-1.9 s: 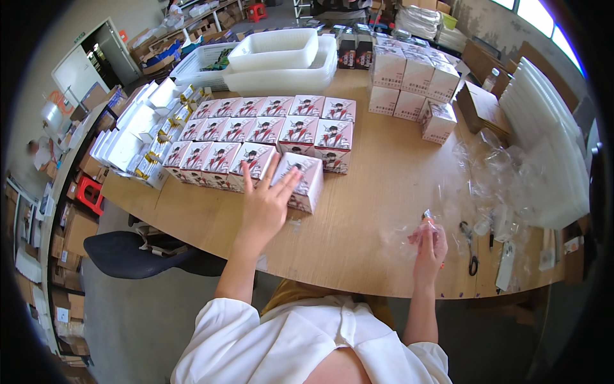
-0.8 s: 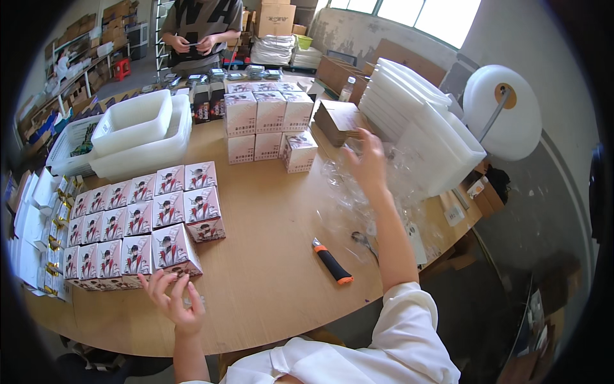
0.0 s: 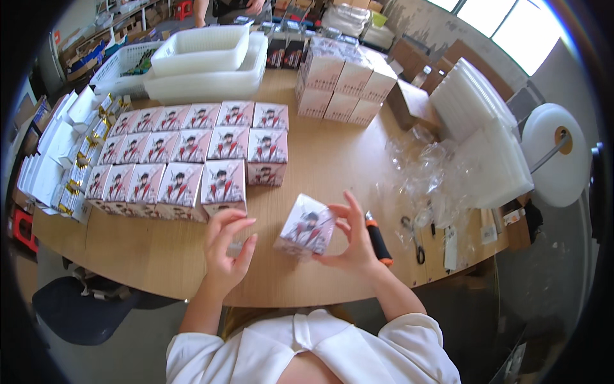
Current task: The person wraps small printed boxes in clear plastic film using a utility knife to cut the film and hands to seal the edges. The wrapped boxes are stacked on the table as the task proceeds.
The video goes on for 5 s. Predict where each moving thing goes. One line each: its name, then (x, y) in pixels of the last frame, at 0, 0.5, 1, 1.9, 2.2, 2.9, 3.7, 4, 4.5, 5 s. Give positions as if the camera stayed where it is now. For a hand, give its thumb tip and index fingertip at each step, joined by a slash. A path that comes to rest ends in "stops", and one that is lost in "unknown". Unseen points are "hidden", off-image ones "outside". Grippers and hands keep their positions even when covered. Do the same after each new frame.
pink illustrated character box: (307, 227) (297, 238) (297, 236) (299, 236) (300, 237) (300, 238) (293, 241) (293, 246) (279, 230) (281, 236)
orange and black utility knife: (377, 240) (377, 236) (324, 253) (307, 254) (332, 259) (375, 233) (380, 239) stops
left hand: (254, 237)/(250, 222) (273, 239)/(279, 211) (277, 242)/(280, 209) (278, 242)/(283, 211) (282, 243)/(283, 210) (295, 256)/(284, 206) (278, 221)/(270, 200) (320, 278)/(263, 233) (288, 256)/(257, 216) (272, 268)/(292, 231)
right hand: (315, 257)/(345, 192) (377, 246)/(384, 225) (335, 261)/(316, 244) (322, 261)/(298, 250) (359, 268)/(326, 256) (374, 242)/(378, 218) (308, 229)/(311, 209) (302, 235)/(307, 214) (333, 235)/(335, 237) (313, 264)/(312, 243)

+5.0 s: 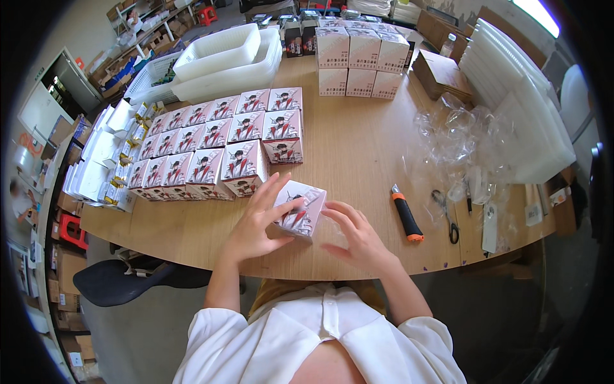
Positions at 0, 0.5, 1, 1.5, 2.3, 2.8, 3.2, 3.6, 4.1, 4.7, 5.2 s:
pink illustrated character box: (298, 209) (301, 204) (316, 222) (297, 211) (279, 170) stops
pink illustrated character box: (393, 52) (393, 52) (393, 52) (393, 52) (393, 52) (393, 52) (393, 52) (393, 52) (399, 51) (345, 208) (340, 216)
clear plastic film wrapper: (328, 221) (334, 233) (332, 253) (332, 234) (403, 200) (511, 158) (473, 118) (375, 113) stops
left hand: (290, 240)/(304, 202) (308, 237)/(292, 189) (314, 228)/(301, 187) (270, 200)/(265, 179) (284, 185)/(292, 157) (292, 182)/(296, 163) (295, 189)/(299, 180) (292, 186)/(294, 178) (299, 189)/(300, 182) (330, 245)/(306, 174) (334, 247)/(312, 194)
right hand: (328, 237)/(326, 214) (355, 255)/(354, 251) (327, 258)/(331, 247) (330, 267)/(330, 267) (400, 223)/(409, 207) (504, 173)/(512, 163) (468, 124)/(471, 129) (400, 57)/(408, 32) (390, 55)/(405, 46) (335, 240)/(374, 203) (407, 226)/(413, 204)

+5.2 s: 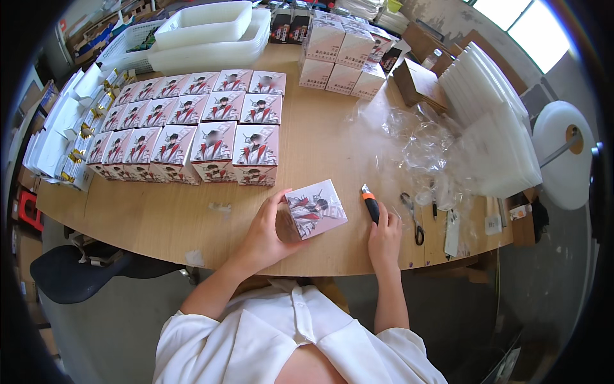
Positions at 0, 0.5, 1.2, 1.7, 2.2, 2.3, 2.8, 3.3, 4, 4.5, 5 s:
pink illustrated character box: (313, 210) (297, 217) (299, 223) stops
orange and black utility knife: (374, 210) (376, 218) (348, 218) (354, 236) (322, 238) (324, 237) (314, 238) (345, 237) (377, 219) (381, 223) (381, 223)
left hand: (306, 242)/(287, 186) (289, 250)/(274, 195) (283, 236)/(270, 210) (290, 244)/(283, 199) (288, 243)/(284, 200) (288, 243)/(285, 200) (290, 243)/(286, 200) (291, 244)/(289, 201) (301, 250)/(289, 197) (296, 237)/(288, 200) (293, 236)/(283, 191)
right hand: (374, 225)/(383, 205) (371, 232)/(370, 216) (345, 231)/(343, 210) (362, 243)/(352, 222) (340, 243)/(321, 230) (341, 242)/(323, 229) (336, 241)/(315, 232) (368, 237)/(345, 232) (373, 234)/(381, 212) (298, 243)/(309, 200) (303, 233)/(315, 201)

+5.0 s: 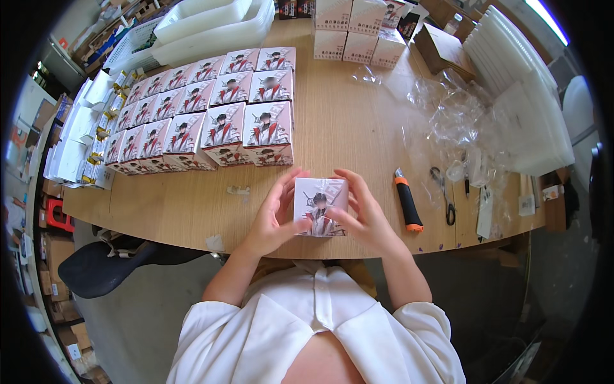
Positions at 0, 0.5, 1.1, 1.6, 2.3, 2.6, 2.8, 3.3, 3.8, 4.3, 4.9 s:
pink illustrated character box: (320, 206) (320, 209) (326, 206) (328, 217) (318, 201) (316, 201) (316, 201) (317, 202) stops
orange and black utility knife: (408, 202) (408, 202) (408, 202) (408, 202) (403, 197) (391, 203) (351, 224) (329, 214) (381, 204) (411, 188) (410, 197)
left hand: (311, 217)/(300, 169) (314, 214)/(306, 176) (325, 237)/(305, 171) (323, 238)/(306, 176) (298, 209)/(296, 164) (302, 209)/(302, 168) (302, 211)/(303, 169) (303, 212)/(306, 169) (306, 213)/(305, 168) (325, 223)/(313, 169) (301, 207)/(284, 165)
right hand: (322, 214)/(336, 178) (320, 217)/(334, 187) (327, 213)/(341, 178) (318, 229)/(338, 194) (404, 208)/(408, 184) (402, 216)/(390, 185) (360, 236)/(344, 216) (349, 220)/(324, 213) (395, 204)/(375, 192) (408, 199)/(411, 176) (340, 226)/(323, 189)

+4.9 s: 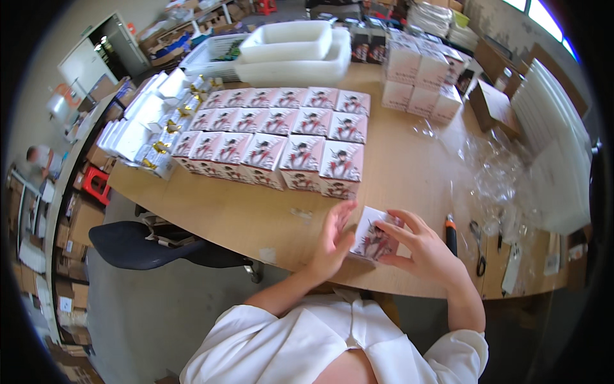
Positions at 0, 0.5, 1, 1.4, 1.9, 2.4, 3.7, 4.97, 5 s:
pink illustrated character box: (375, 236) (383, 238) (382, 242) (377, 242) (377, 251) (372, 257) (368, 248) (365, 254) (364, 254)
clear plastic film strip: hidden hidden hidden hidden hidden hidden (403, 259) (392, 267) (393, 265)
left hand: (358, 237)/(346, 199) (390, 275)/(361, 210) (387, 266)/(363, 208) (367, 269)/(375, 202) (371, 279)/(378, 216) (364, 282)/(378, 218) (358, 273)/(352, 228) (350, 290)/(350, 226) (347, 290)/(348, 226)
right hand: (386, 260)/(379, 225) (391, 263)/(379, 230) (399, 229)/(392, 206) (406, 231)/(411, 230) (409, 244)/(406, 239) (380, 247)/(384, 227) (393, 264)/(401, 251) (385, 279)/(391, 271) (386, 278)/(394, 268)

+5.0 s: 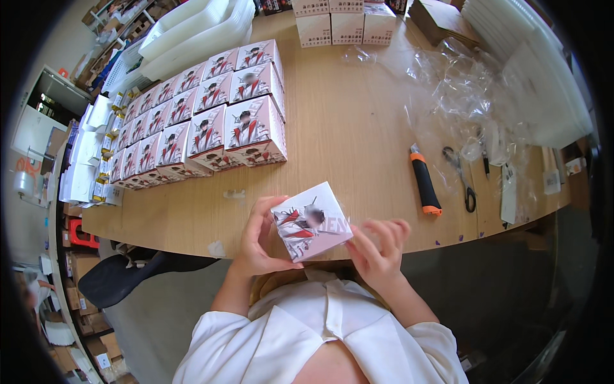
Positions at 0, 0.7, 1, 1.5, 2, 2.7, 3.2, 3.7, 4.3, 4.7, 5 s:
pink illustrated character box: (311, 222) (317, 210) (314, 209) (312, 210) (314, 211) (320, 199) (327, 221) (327, 223) (337, 240) (333, 243) (332, 249)
clear plastic film strip: (354, 225) (360, 161) (346, 161) (359, 163) (357, 169) (340, 110) (301, 129) (290, 151) (344, 146) (342, 151) (342, 155)
left hand: (304, 269)/(282, 195) (304, 241)/(285, 237) (304, 241)/(273, 210) (314, 242)/(280, 169) (314, 244)/(282, 166) (284, 212)/(281, 159) (302, 225)/(302, 162) (296, 224)/(297, 161) (310, 227)/(334, 177) (303, 236)/(334, 181) (305, 244)/(335, 183)
right hand: (351, 241)/(354, 230) (340, 243)/(347, 228) (339, 242)/(346, 227) (333, 244)/(338, 236) (339, 246)/(341, 250) (327, 264)/(379, 173) (334, 255)/(381, 201) (334, 264)/(386, 206) (358, 254)/(366, 220) (361, 254)/(363, 236) (363, 257)/(364, 246)

